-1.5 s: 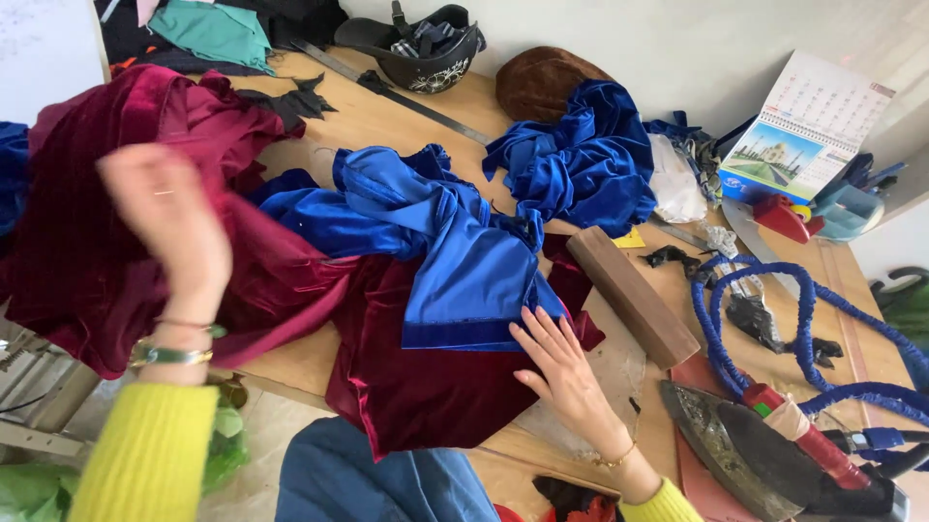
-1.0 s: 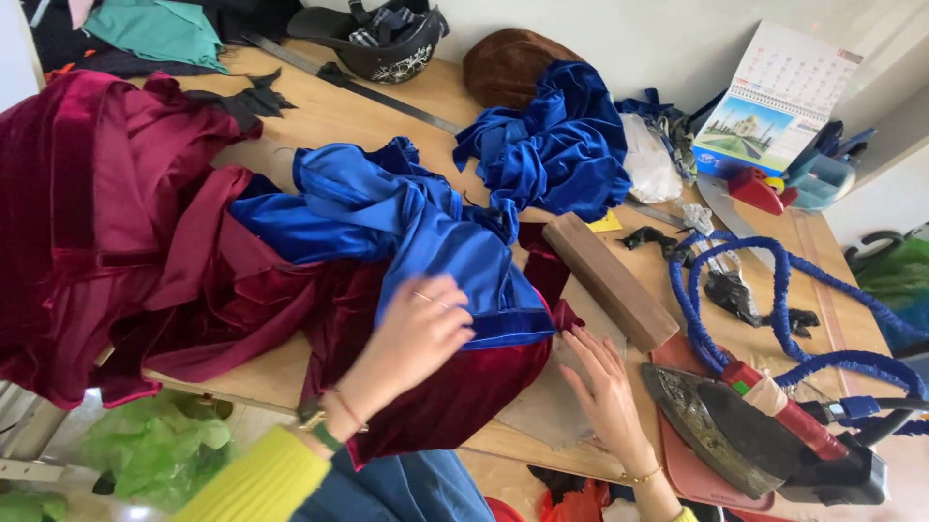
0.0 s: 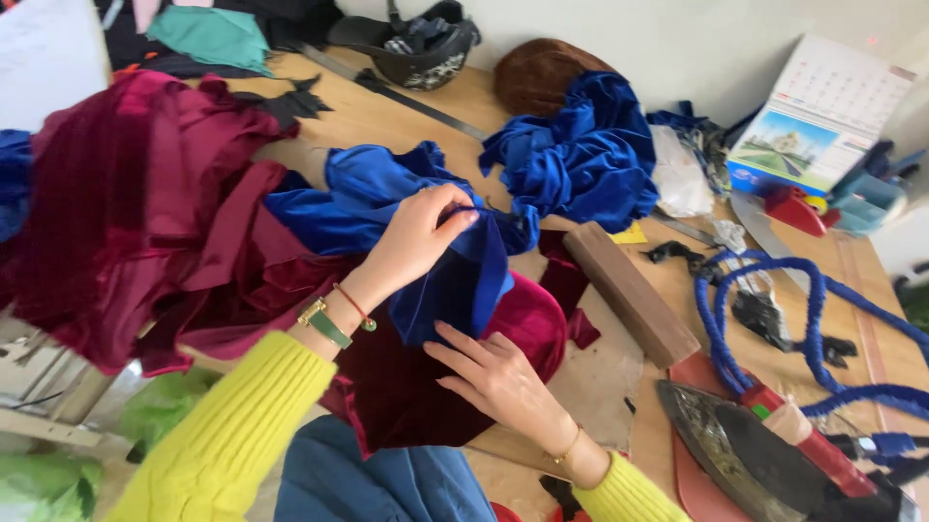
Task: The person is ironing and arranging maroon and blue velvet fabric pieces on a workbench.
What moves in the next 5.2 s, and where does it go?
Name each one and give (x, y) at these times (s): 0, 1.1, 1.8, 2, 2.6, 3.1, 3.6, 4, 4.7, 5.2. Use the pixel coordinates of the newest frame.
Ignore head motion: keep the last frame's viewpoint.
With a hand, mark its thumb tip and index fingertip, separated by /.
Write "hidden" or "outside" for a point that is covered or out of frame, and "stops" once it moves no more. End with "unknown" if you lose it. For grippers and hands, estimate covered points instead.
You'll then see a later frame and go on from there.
blue velvet garment: (406, 239) (422, 229) (433, 246) (435, 243) stops
maroon velvet pressing cloth: (239, 276) (239, 276) (239, 276) (239, 276) (239, 276) (239, 276) (239, 276) (239, 276) (237, 275) (358, 383)
left hand: (473, 214)/(470, 213) (388, 207)/(406, 208) (438, 365)/(444, 338) (427, 301)/(410, 285) (423, 272)/(404, 273) (417, 297)/(402, 298) (478, 368)/(476, 308) (443, 386)/(438, 330) (219, 266)/(214, 269) (470, 441)/(476, 439)
right hand: (441, 375)/(432, 344) (577, 241)/(579, 224) (580, 362)/(571, 339) (561, 286)/(558, 277) (544, 259)/(543, 266) (562, 295)/(567, 293) (516, 356)/(517, 301) (553, 368)/(567, 323) (519, 397)/(524, 361) (525, 384)/(461, 384)

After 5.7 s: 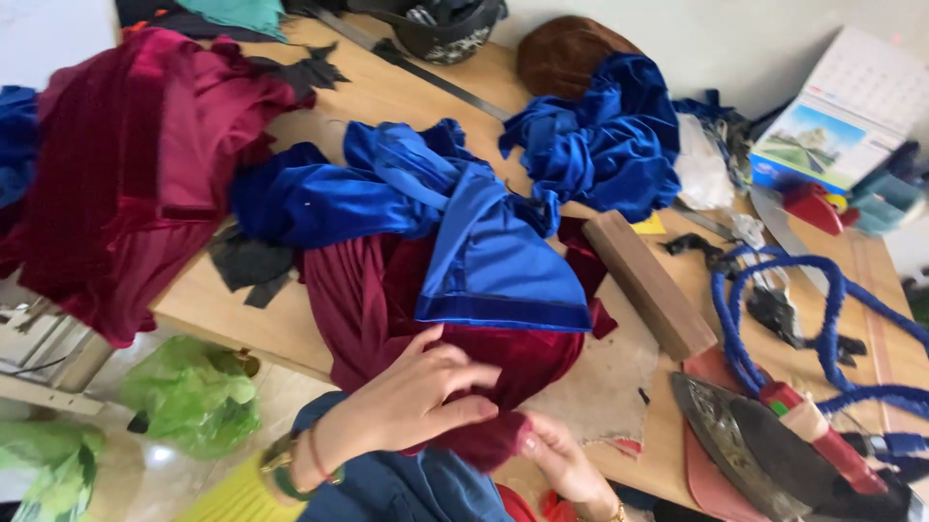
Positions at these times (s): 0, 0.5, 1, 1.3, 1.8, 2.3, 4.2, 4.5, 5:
maroon velvet pressing cloth: (392, 370) (430, 391) (418, 386) (369, 339) (376, 349) (484, 364) (446, 398) (480, 355) (472, 326)
left hand: (497, 423)/(499, 378) (459, 416)/(458, 371) (437, 348)/(416, 350) (549, 441)/(534, 426) (486, 432)/(492, 396) (497, 394)/(486, 377) (420, 353)/(370, 369) (466, 291)/(439, 294) (512, 282)/(516, 247)
right hand: (520, 437)/(502, 438) (555, 441)/(529, 431) (527, 443)/(514, 438) (526, 338)/(473, 352) (513, 376)/(521, 352) (602, 385)/(611, 368) (645, 467)/(640, 459) (663, 379)/(658, 381) (576, 328)/(584, 289)

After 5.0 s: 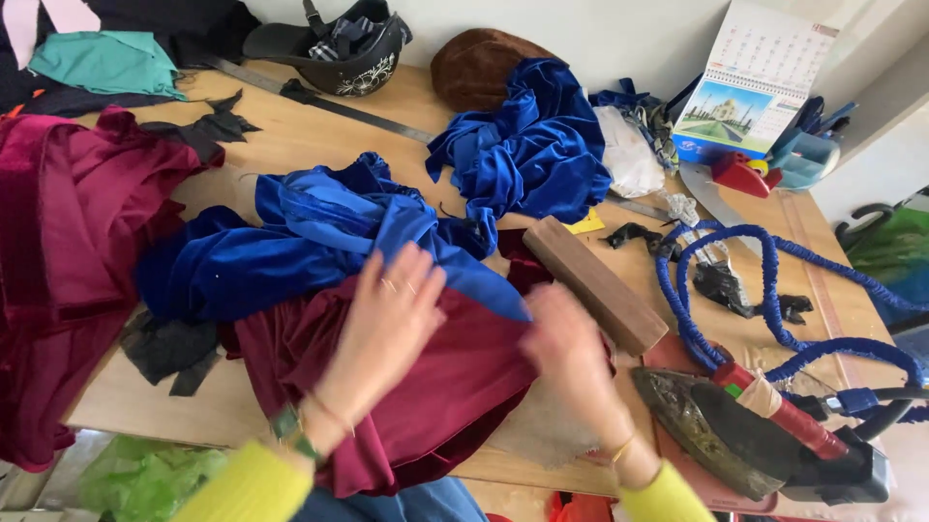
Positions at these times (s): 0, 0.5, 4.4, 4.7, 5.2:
maroon velvet pressing cloth: (414, 370) (391, 362) (363, 353) stops
steam iron with red handle: (740, 431) (740, 431) (544, 354) (512, 349) (504, 358)
left hand: (447, 316)/(444, 279) (482, 415)/(486, 341) outside outside (385, 417)/(391, 399)
right hand: (521, 349)/(523, 307) (543, 409)/(535, 382) (459, 364)/(498, 326) (448, 359)/(492, 328) (467, 365)/(497, 340)

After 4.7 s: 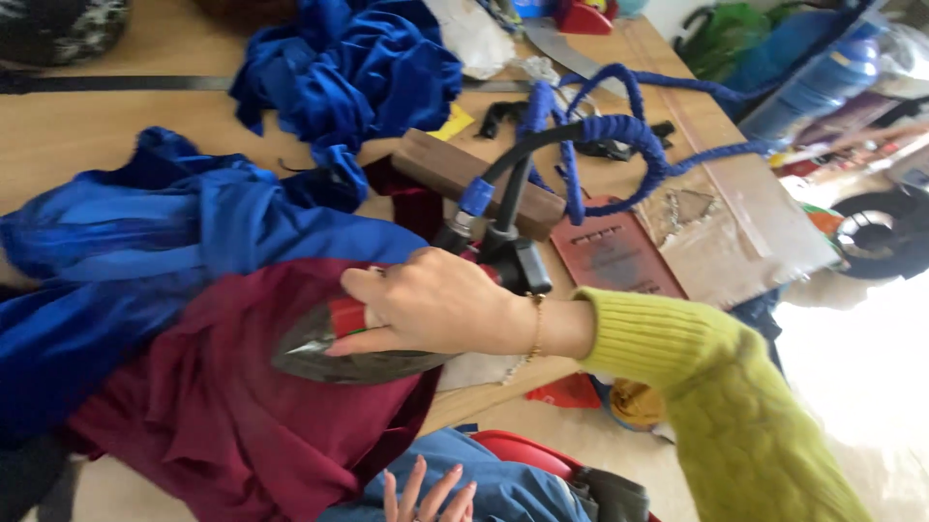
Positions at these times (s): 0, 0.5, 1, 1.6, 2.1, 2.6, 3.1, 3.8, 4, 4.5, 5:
blue velvet garment: (189, 246) (189, 246) (189, 246) (189, 246) (189, 246) (189, 246) (189, 246) (211, 245) (212, 249) (216, 244) (210, 238)
maroon velvet pressing cloth: (254, 391) (254, 391) (290, 372) (263, 391) (129, 519) outside outside outside stops
steam iron with red handle: (385, 334) (366, 362) (614, 337) (655, 311) (664, 331) stops
wooden clapper block: (476, 181) (476, 181) (476, 181) (476, 181) (468, 186) (384, 242) (328, 341) (457, 194) (460, 189) (391, 260) (391, 260)
left hand: (459, 499)/(471, 485) (302, 442)/(299, 422) (351, 284)/(345, 265) (368, 302)/(367, 307) outside (47, 399)/(22, 400) outside (321, 367)/(322, 351) (309, 350)/(312, 346) (272, 296)/(285, 283) (186, 280)/(196, 296)
right hand: (338, 354)/(376, 295) (365, 349)/(390, 303) (589, 284)/(581, 270) (619, 236)/(618, 215) (432, 209)/(433, 164) (410, 273)/(376, 218) (369, 354)/(317, 331) (446, 205)/(427, 157) (450, 201)/(429, 155) (383, 286)/(363, 251) (415, 241)/(383, 223)

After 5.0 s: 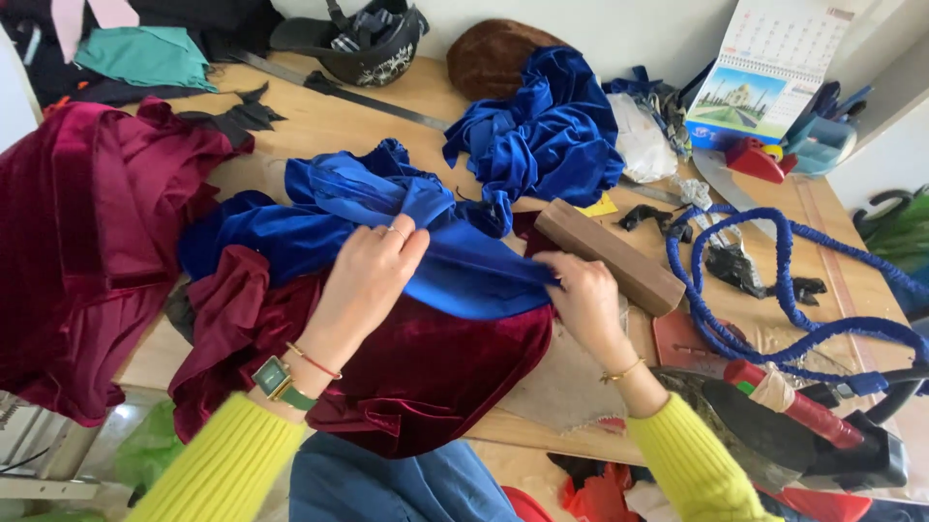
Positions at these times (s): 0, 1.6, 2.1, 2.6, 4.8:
blue velvet garment: (399, 225) (391, 249) (429, 235) (470, 261) (497, 243)
left hand: (412, 236)/(411, 248) (494, 492)/(504, 464) (378, 243)/(396, 225) (360, 192)/(361, 179) (477, 267)/(483, 236)
right hand: (549, 283)/(533, 258) (537, 422)/(513, 395) (607, 371)/(594, 356) (751, 356)/(688, 315) unknown

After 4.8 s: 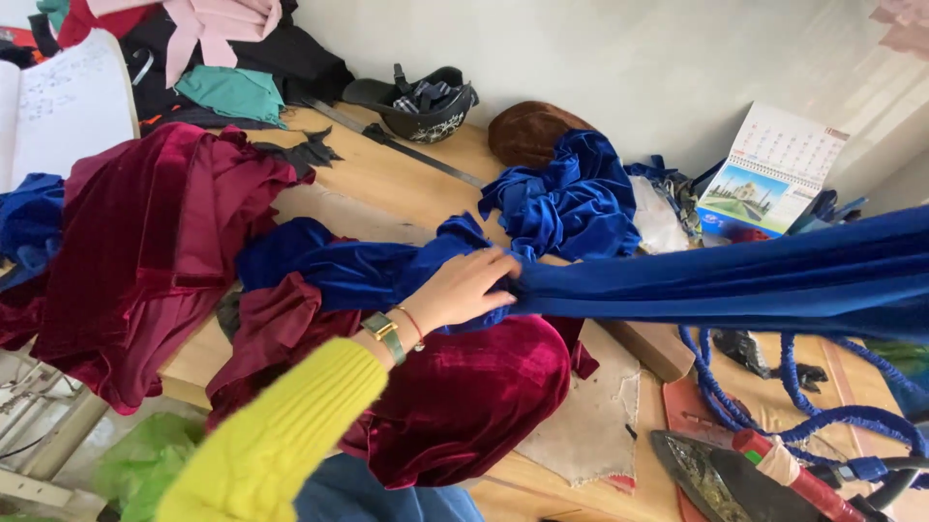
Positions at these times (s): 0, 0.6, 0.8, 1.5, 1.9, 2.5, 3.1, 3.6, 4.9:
blue velvet garment: (530, 286) (441, 118) (435, 198) (407, 295) (398, 298) (393, 298) (412, 295) (410, 362) (359, 363)
left hand: (513, 304)/(520, 277) (270, 50)/(245, 2) (222, 135)/(193, 96) (396, 302)/(398, 306) (386, 310)/(381, 300) (380, 312)/(375, 319) (352, 261)/(356, 265) (195, 224)/(191, 224) (413, 374)/(400, 313)

